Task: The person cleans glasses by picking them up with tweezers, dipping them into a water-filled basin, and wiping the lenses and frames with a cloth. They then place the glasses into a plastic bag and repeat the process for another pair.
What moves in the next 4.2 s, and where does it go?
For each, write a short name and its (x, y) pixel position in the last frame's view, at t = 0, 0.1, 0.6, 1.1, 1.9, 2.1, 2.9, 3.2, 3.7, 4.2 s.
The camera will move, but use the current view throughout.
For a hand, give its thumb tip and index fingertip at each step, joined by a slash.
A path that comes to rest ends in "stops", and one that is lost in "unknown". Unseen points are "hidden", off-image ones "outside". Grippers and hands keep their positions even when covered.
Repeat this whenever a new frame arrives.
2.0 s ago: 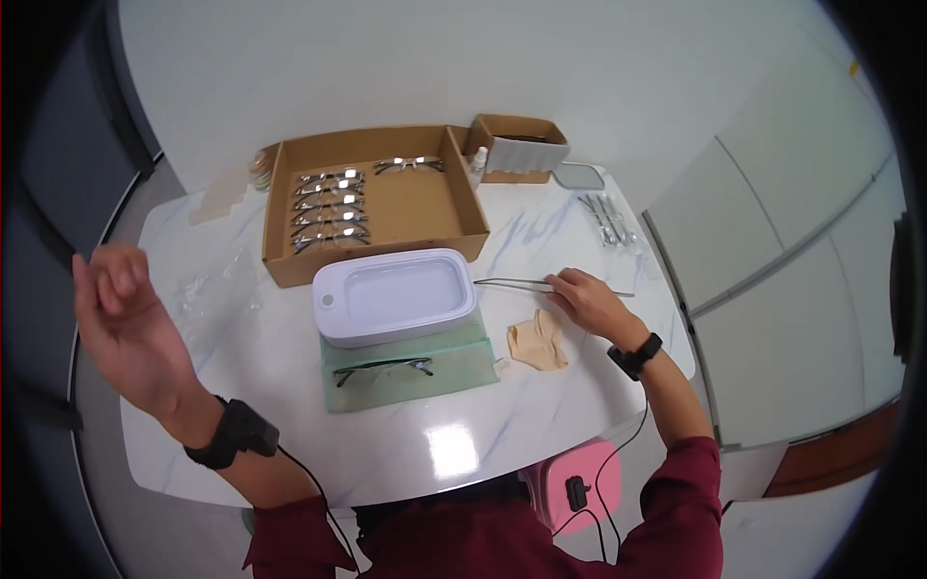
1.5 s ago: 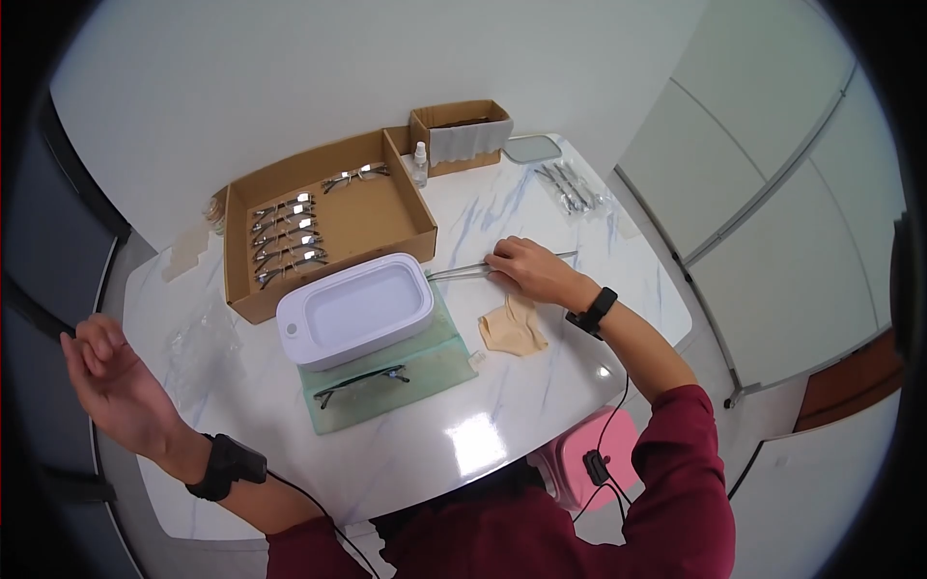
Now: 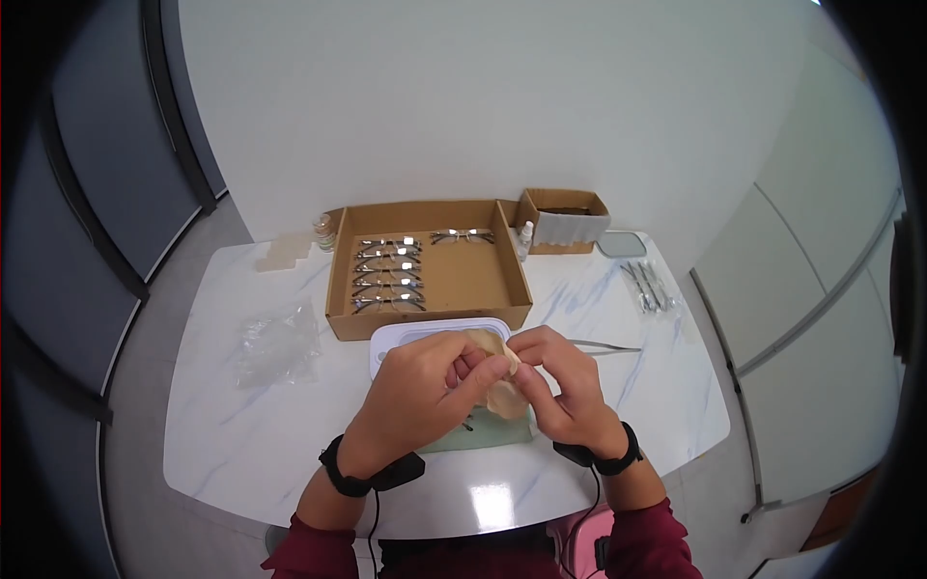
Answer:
beige cleaning cloth: (497, 376) (493, 368) (512, 366) (472, 409) (439, 434) (438, 434) (433, 434) (434, 419) (438, 416) (440, 411)
glasses with black temples: (466, 424) (466, 424) (466, 424) hidden hidden hidden hidden (427, 419) (441, 418) (443, 408)
left hand: (505, 368)/(475, 373) (491, 359)/(470, 360) (468, 347)/(454, 324) (426, 395)/(420, 378) (401, 411)/(394, 401) (416, 433)/(411, 422) (412, 447)/(415, 437) (408, 444)/(412, 432) (403, 444)/(402, 435) (409, 430)/(397, 414)
right hand: (517, 368)/(513, 365) (511, 366)/(504, 362) (574, 356)/(557, 357) (522, 420)/(520, 414) (473, 416)/(480, 402) (455, 431)/(450, 416) (459, 437)/(460, 434) (472, 443)/(471, 435) (482, 447)/(480, 439) (476, 428)/(501, 419)

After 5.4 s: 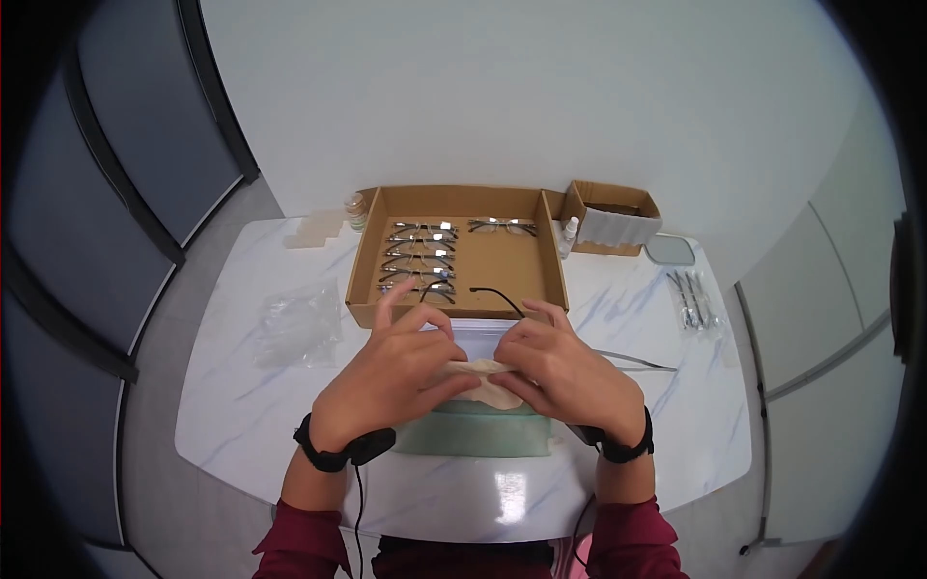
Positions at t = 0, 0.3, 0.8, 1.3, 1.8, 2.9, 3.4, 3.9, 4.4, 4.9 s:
beige cleaning cloth: (484, 384) (491, 396) (483, 409) (485, 400) (484, 402) (480, 405) (475, 398) (476, 404) (486, 406) (490, 400)
glasses with black temples: (477, 359) (482, 363) (477, 378) (479, 377) (481, 380) (476, 380) (470, 375) (467, 386) (477, 381) (483, 375)
left hand: (470, 380)/(450, 368) (469, 392)/(451, 382) (473, 406)/(453, 397) (460, 400)/(448, 394) (453, 407)/(448, 395) (461, 405)/(442, 399) (453, 399)/(434, 394) (429, 423)/(422, 403) (451, 409)/(446, 403) (448, 411)/(438, 398)
right hand: (496, 380)/(506, 372) (501, 387)/(511, 378) (497, 400)/(500, 389) (517, 405)/(510, 386) (522, 406)/(520, 392) (514, 412)/(520, 402) (506, 396)/(509, 387) (545, 396)/(542, 391) (530, 399)/(520, 388) (550, 393)/(553, 393)

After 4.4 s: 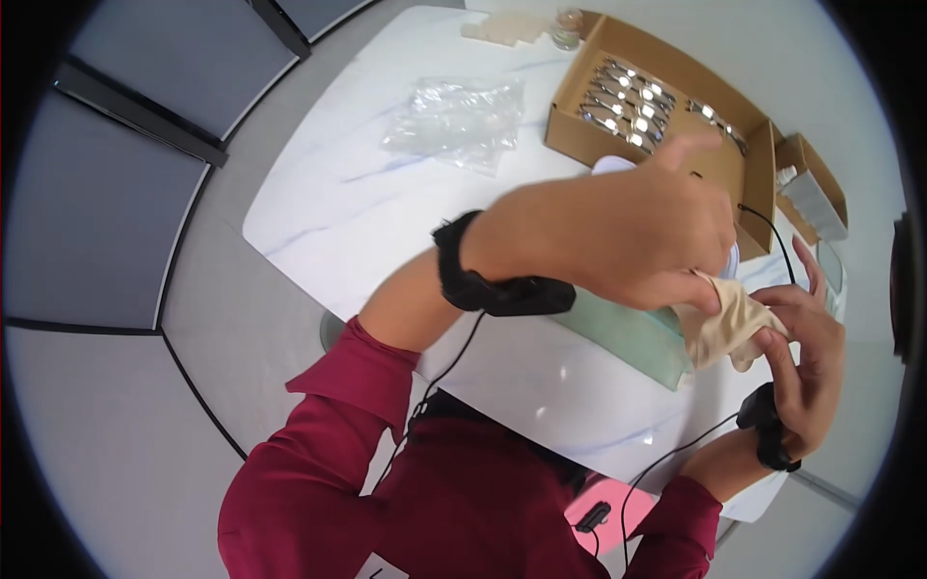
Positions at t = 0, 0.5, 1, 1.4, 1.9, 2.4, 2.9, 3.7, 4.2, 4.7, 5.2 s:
beige cleaning cloth: (727, 318) (732, 313) (732, 318) (728, 293) (719, 302) (736, 306) (729, 309) (730, 323) (725, 326) (730, 308) (743, 342)
glasses with black temples: (733, 282) (740, 279) (746, 275) (727, 263) (719, 275) (739, 274) (738, 280) (739, 287) (734, 294) (737, 278) (748, 300)
left hand: (711, 305)/(686, 289) (700, 304)/(682, 278) (710, 306)/(693, 296) (691, 277)/(687, 260) (686, 283)/(689, 268) (690, 286)/(699, 273) (693, 281)/(712, 276) (698, 302)/(705, 283) (695, 307)/(703, 289) (706, 293)/(706, 280) (687, 309)/(688, 293)
right hand: (762, 336)/(756, 317) (782, 343)/(772, 342) (757, 329)/(750, 322) (754, 323)/(754, 289) (731, 329)/(733, 319) (758, 335)/(757, 322) (737, 328)/(749, 329) (749, 345)/(758, 340) (747, 353)/(755, 345) (739, 330)/(751, 322) (780, 374)/(781, 368)

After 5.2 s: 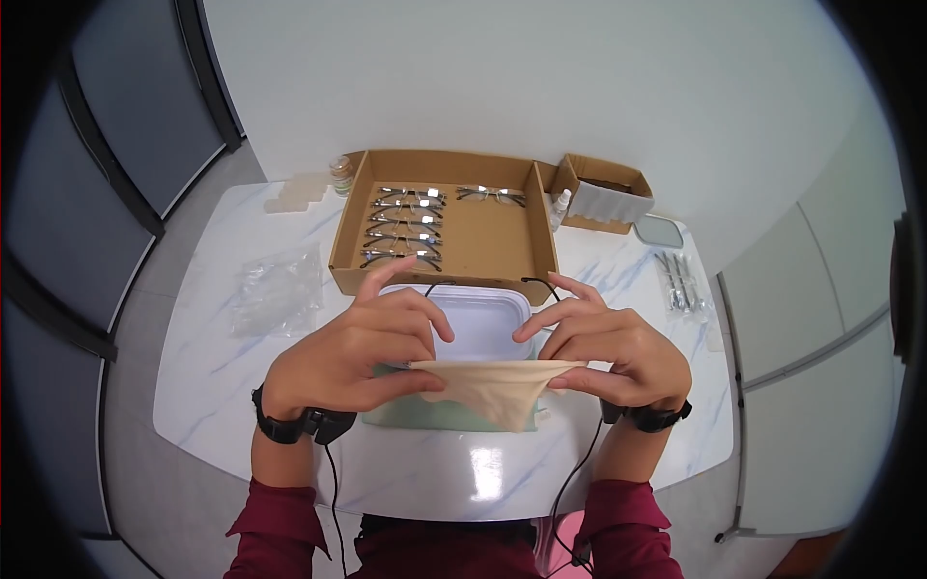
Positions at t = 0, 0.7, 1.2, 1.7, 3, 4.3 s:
beige cleaning cloth: (495, 388) (485, 373) (490, 377) (476, 375) (487, 372) (487, 405)
left hand: (434, 390)/(422, 381) (436, 379)/(425, 370) (442, 398)/(431, 381) (450, 376)/(448, 367) (451, 380)/(445, 365) (452, 393)/(448, 382)
right hand: (554, 389)/(558, 382) (530, 369)/(534, 358) (540, 373)/(533, 362) (503, 374)/(506, 363) (523, 363)/(523, 359) (545, 416)/(536, 404)

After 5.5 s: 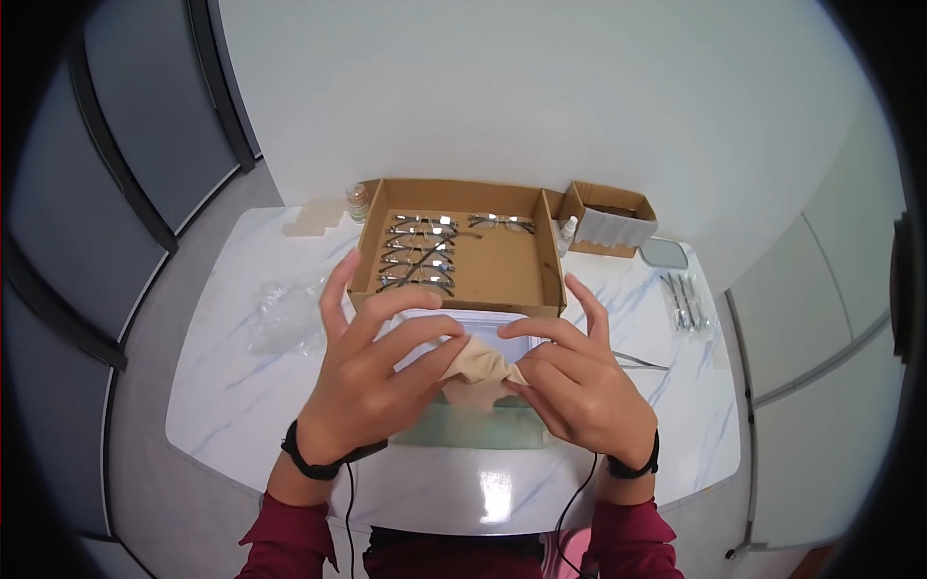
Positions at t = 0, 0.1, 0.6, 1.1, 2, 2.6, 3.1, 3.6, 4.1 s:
beige cleaning cloth: (479, 372) (490, 357) (489, 356) (508, 419) (523, 403) (533, 297) (554, 300) (680, 318) (429, 290)
glasses with black temples: (472, 327) (462, 296) (458, 287) (472, 377) (478, 395) (447, 299) (375, 254) (352, 249) (378, 265)
left hand: (448, 373)/(456, 365) (463, 381)/(481, 349) (424, 326)/(441, 317) (456, 396)/(440, 388) (449, 389)/(430, 383) (384, 318)/(402, 342) (306, 258)/(342, 275) (311, 256)/(332, 264) (335, 264)/(359, 267)
right hand: (509, 395)/(529, 391) (518, 370)/(526, 370) (512, 357)/(518, 352) (530, 410)/(533, 415) (538, 396)/(541, 386) (566, 293)/(570, 292) (585, 299)/(587, 299) (698, 294)/(681, 302) (464, 356)/(469, 350)

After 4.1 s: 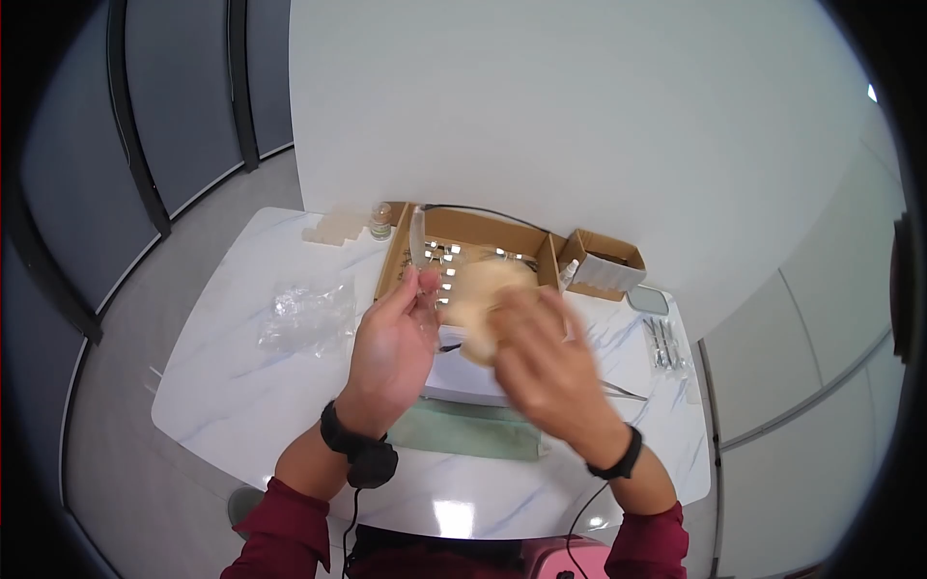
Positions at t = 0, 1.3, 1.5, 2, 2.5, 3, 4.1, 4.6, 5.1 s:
beige cleaning cloth: (487, 301) (447, 375) (457, 367) (483, 359) (521, 356) (579, 319) (549, 352) (538, 300) (537, 344)
glasses with black temples: (442, 275) (460, 284) (455, 283) (468, 288) (490, 299) (444, 274) (439, 273) (501, 317) (461, 289)
left hand: (403, 268)/(424, 274) (422, 273)/(438, 304) (413, 272)/(432, 304) (427, 286)/(447, 322) (434, 323)/(435, 357) (400, 260)/(413, 298) (379, 262)/(391, 313) (465, 298)/(456, 340) (418, 266)/(419, 307)
right hand: (508, 357)/(515, 351) (443, 364)/(452, 356) (454, 357)/(464, 348) (486, 350)/(485, 338) (523, 335)/(529, 339) (606, 331)/(601, 309) (563, 328)/(549, 341) (566, 279)/(541, 279) (548, 307)/(533, 323)

